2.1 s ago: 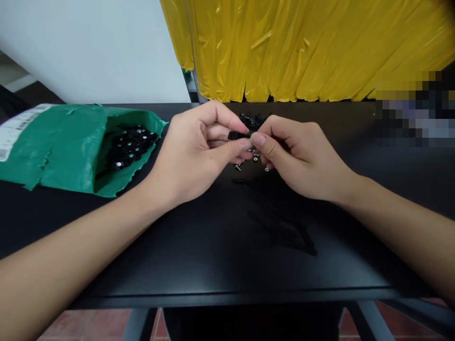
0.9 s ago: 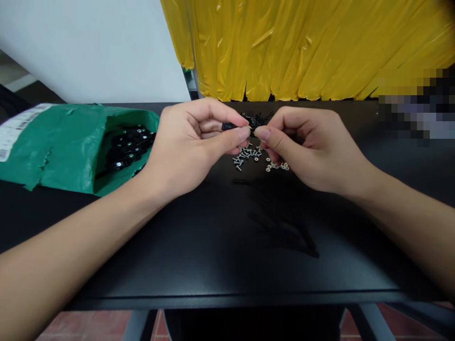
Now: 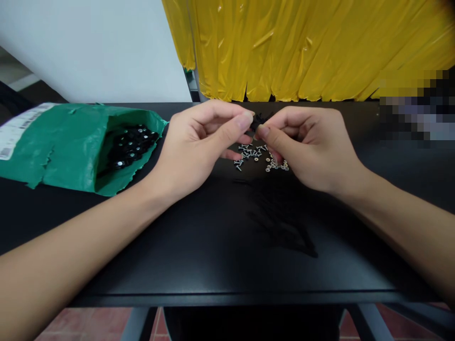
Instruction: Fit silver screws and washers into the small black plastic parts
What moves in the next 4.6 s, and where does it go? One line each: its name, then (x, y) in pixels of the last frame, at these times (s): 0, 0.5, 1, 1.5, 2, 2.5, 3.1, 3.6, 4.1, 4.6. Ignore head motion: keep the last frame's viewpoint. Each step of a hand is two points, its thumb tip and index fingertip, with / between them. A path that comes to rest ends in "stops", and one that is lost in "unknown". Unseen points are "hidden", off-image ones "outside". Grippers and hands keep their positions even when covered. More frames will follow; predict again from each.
small black plastic part: (254, 123) (253, 135) (258, 137) (252, 127) (254, 131) (256, 106) (231, 117) (232, 137) (238, 146) (238, 143)
silver washer: (256, 159) (256, 159) (256, 159) (256, 159) (256, 159) (256, 159) (256, 159) (254, 153) (253, 146) (251, 140)
left hand: (251, 122)/(254, 120) (259, 133)/(255, 137) (257, 136)/(264, 135) (255, 131)/(255, 130) (255, 140)/(257, 142) (268, 121)/(272, 128) (233, 124)/(228, 142) (237, 141)/(224, 156) (243, 151)/(231, 164) (243, 152)/(227, 163)
right hand: (247, 137)/(265, 150) (247, 144)/(255, 151) (261, 139)/(265, 154) (255, 141)/(257, 147) (255, 151)/(256, 151) (258, 129)/(259, 141) (266, 140)/(264, 145) (258, 158)/(253, 159) (259, 160)/(256, 164) (256, 146)/(252, 149)

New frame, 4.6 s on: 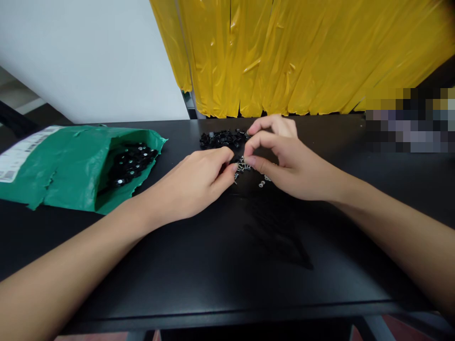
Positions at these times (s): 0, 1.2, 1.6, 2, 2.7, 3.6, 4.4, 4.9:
small black plastic part: (233, 160) (239, 158) (239, 158) (240, 152) (243, 148) (246, 154) (251, 152) (241, 172)
left hand: (238, 168)/(223, 179) (243, 168)/(227, 182) (241, 170)/(228, 180) (243, 161)/(230, 178) (241, 154)/(237, 175) (253, 166)/(238, 177) (247, 156)/(244, 174) (239, 164)/(246, 185)
right hand: (250, 162)/(247, 164) (246, 161)/(242, 161) (243, 162)/(234, 157) (244, 155)/(237, 151) (245, 161)/(245, 151) (246, 158)/(244, 153) (249, 171)/(248, 160) (249, 183)/(236, 180)

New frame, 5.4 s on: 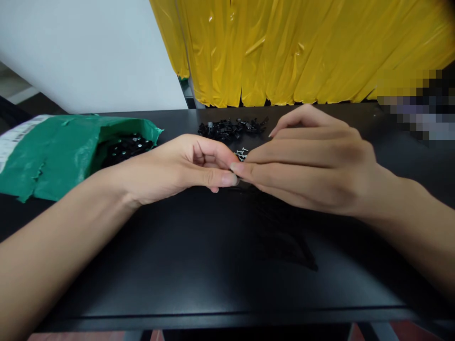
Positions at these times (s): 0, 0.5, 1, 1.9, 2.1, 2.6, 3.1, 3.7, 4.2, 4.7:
small black plastic part: (238, 178) (223, 157) (217, 154) (222, 153) (223, 152) (223, 149) (226, 149) (234, 149) (234, 149) (238, 155)
silver screw: hidden hidden hidden (237, 157) (235, 153) (244, 148) (238, 150) stops
left hand: (238, 180)/(242, 180) (228, 166)/(221, 165) (223, 162)/(219, 157) (229, 162)/(222, 158) (229, 161)/(222, 158) (229, 158)/(222, 157) (231, 157)/(224, 156) (237, 161)/(236, 158) (243, 157)/(241, 156) (242, 170)/(244, 165)

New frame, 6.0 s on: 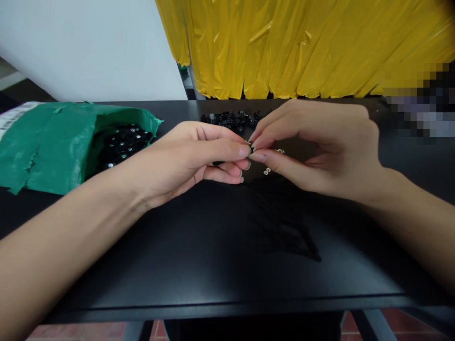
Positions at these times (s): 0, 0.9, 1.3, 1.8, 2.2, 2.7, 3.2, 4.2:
small black plastic part: (252, 149) (257, 145) (256, 145) (253, 141) (258, 139) (259, 135) (260, 139) (276, 128)
silver screw: (252, 145) (261, 144) (259, 145) (259, 141) (259, 138) (260, 134) (260, 138) hidden
left hand: (254, 152)/(253, 155) (256, 146)/(256, 152) (256, 145)/(256, 151) (256, 138)/(260, 149) (257, 139)/(260, 151) (259, 137)/(261, 149) (259, 140)/(257, 150) (255, 116)/(247, 118)
right hand: (256, 166)/(253, 162) (257, 167)/(250, 155) (260, 161)/(252, 152) (265, 151)/(249, 145) (259, 155)/(247, 140) (262, 152)/(248, 131) (259, 154)/(253, 140) (268, 139)/(285, 126)

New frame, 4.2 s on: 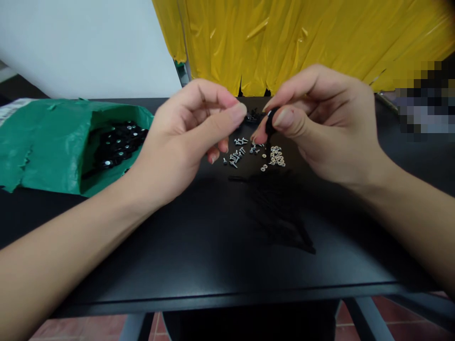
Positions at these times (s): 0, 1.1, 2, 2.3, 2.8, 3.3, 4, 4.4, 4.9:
small black plastic part: (271, 123) (254, 134) (260, 143) (260, 139) (261, 138) (259, 138) (258, 129) (261, 131) (261, 133)
left hand: (251, 111)/(243, 114) (254, 120)/(251, 136) (259, 140)/(260, 143) (256, 128)/(253, 142) (258, 133)/(257, 135) (257, 128)/(257, 144) (256, 125)/(251, 127) (260, 125)/(255, 143) (258, 134)/(257, 135)
right hand: (263, 134)/(279, 121) (258, 140)/(249, 116) (269, 142)/(261, 129) (271, 139)/(267, 126) (270, 138)/(267, 123) (269, 135)/(265, 123) (268, 126)/(252, 108) (272, 129)/(259, 122) (272, 132)/(263, 123)

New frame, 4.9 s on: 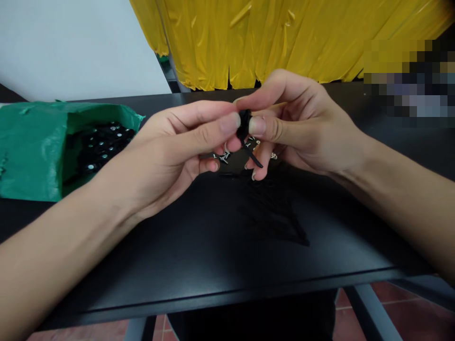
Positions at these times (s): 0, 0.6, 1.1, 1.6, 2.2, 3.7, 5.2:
left hand: (240, 127)/(241, 128) (239, 134)/(244, 128) (240, 123)/(239, 131) (232, 115)/(236, 129) (240, 135)/(242, 124) (243, 139)/(236, 135) (230, 127)/(236, 123)
right hand: (253, 124)/(243, 115) (253, 129)/(247, 124) (254, 133)/(254, 120) (253, 132)/(257, 118) (251, 136)/(255, 121) (249, 137)/(247, 115) (246, 131)/(238, 116)

